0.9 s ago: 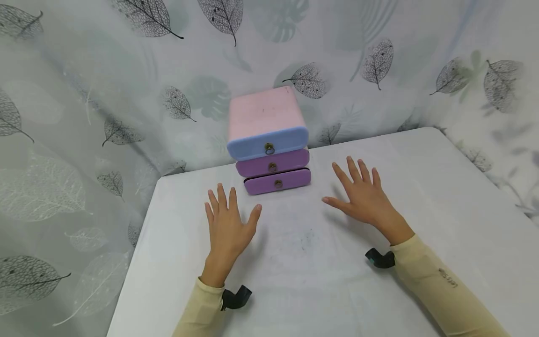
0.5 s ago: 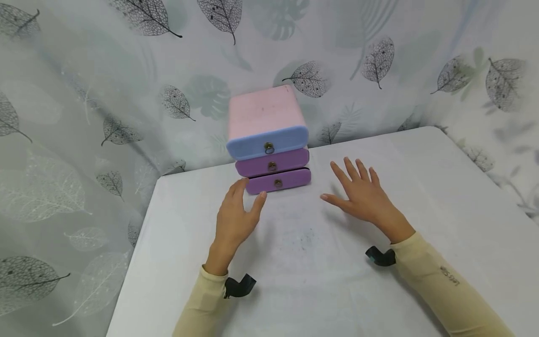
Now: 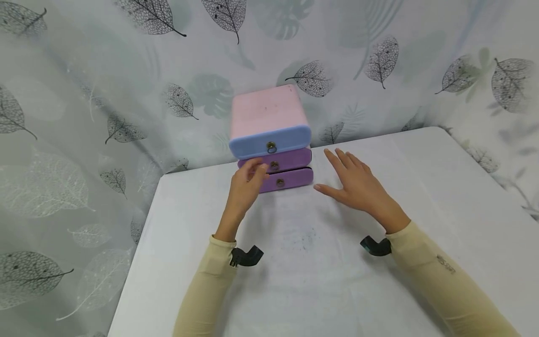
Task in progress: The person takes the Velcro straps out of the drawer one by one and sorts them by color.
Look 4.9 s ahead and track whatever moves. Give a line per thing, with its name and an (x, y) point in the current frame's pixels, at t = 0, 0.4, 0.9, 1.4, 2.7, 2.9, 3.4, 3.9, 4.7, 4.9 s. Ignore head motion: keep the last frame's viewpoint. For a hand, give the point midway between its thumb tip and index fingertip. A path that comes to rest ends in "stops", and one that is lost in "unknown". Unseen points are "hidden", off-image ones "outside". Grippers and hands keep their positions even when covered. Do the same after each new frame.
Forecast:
blue plastic drawer: (270, 141) (270, 141) (270, 141) (271, 144) (274, 170) (275, 172) (275, 177) stops
left hand: (268, 163) (272, 153) (279, 151) (278, 157) (283, 194) (284, 199) (285, 208) stops
right hand: (325, 168) (319, 159) (313, 148) (309, 145) (307, 139) (304, 146) (292, 170) (288, 177) (287, 171) (288, 169)

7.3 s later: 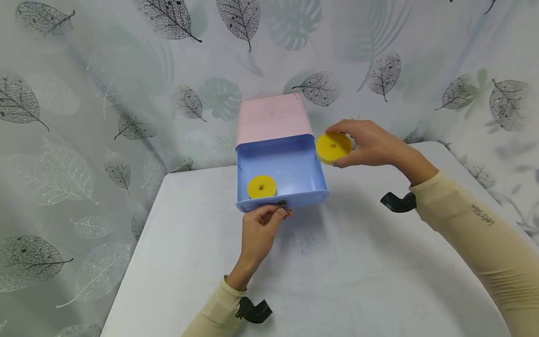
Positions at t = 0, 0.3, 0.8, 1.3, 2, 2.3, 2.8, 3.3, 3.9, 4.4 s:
yellow Velcro strap roll: (334, 148) (339, 147) (346, 149) (351, 152) (355, 158) (356, 159) (355, 162) (352, 167) (350, 172) (349, 176)
right hand: (334, 149) (339, 148) (346, 150) (351, 153) (355, 157) (356, 159) (355, 161) (353, 169) (351, 172) (351, 175)

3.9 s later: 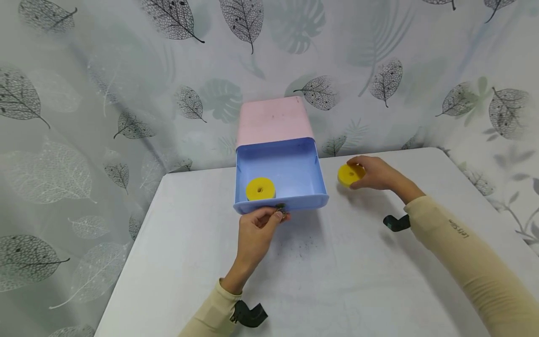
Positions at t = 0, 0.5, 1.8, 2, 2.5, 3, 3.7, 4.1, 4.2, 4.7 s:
yellow Velcro strap roll: (351, 176) (349, 180) (348, 187) stops
right hand: (352, 176) (351, 179) (349, 186) (349, 187) (348, 178) (346, 165) (335, 155) (321, 154) (318, 155) (302, 160)

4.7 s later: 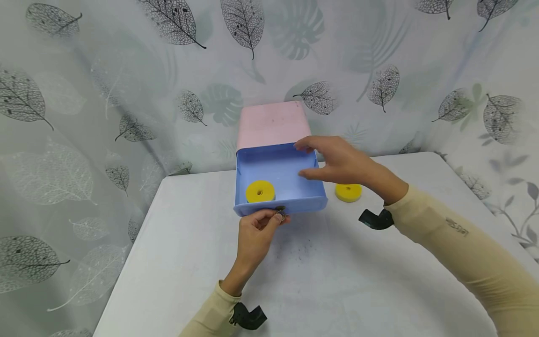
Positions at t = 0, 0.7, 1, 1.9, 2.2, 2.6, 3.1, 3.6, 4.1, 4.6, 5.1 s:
yellow Velcro strap roll: (260, 193) (260, 193) (260, 193) (260, 193) (260, 193) (260, 193) (259, 192) (260, 190) (262, 188) (266, 185) (267, 183)
right hand: (302, 162) (287, 168) (281, 172) (271, 187) (266, 191) (261, 192) (260, 192) (261, 192) (263, 190) (266, 186) (268, 184)

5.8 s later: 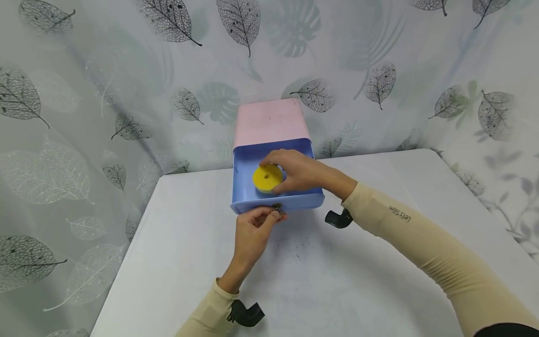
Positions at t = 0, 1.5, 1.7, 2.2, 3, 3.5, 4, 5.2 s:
yellow Velcro strap roll: (267, 179) (285, 166) (287, 164) (293, 161) (307, 152) (315, 150) (325, 148) (346, 150)
right hand: (268, 180) (285, 167) (287, 165) (295, 162) (309, 153) (317, 150) (328, 148) (349, 150)

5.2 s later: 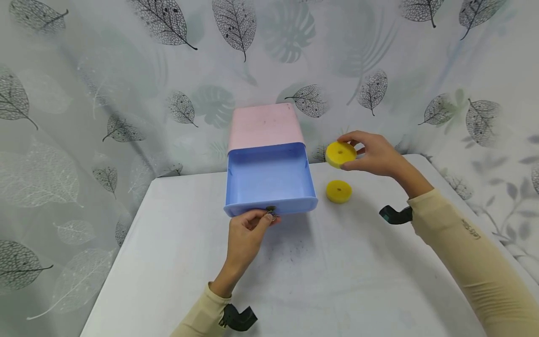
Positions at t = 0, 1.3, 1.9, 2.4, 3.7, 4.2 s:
yellow Velcro strap roll: (340, 154) (355, 158) (361, 163) (364, 167) (367, 182) (366, 187)
right hand: (343, 154) (357, 157) (363, 161) (365, 167) (369, 182) (369, 185)

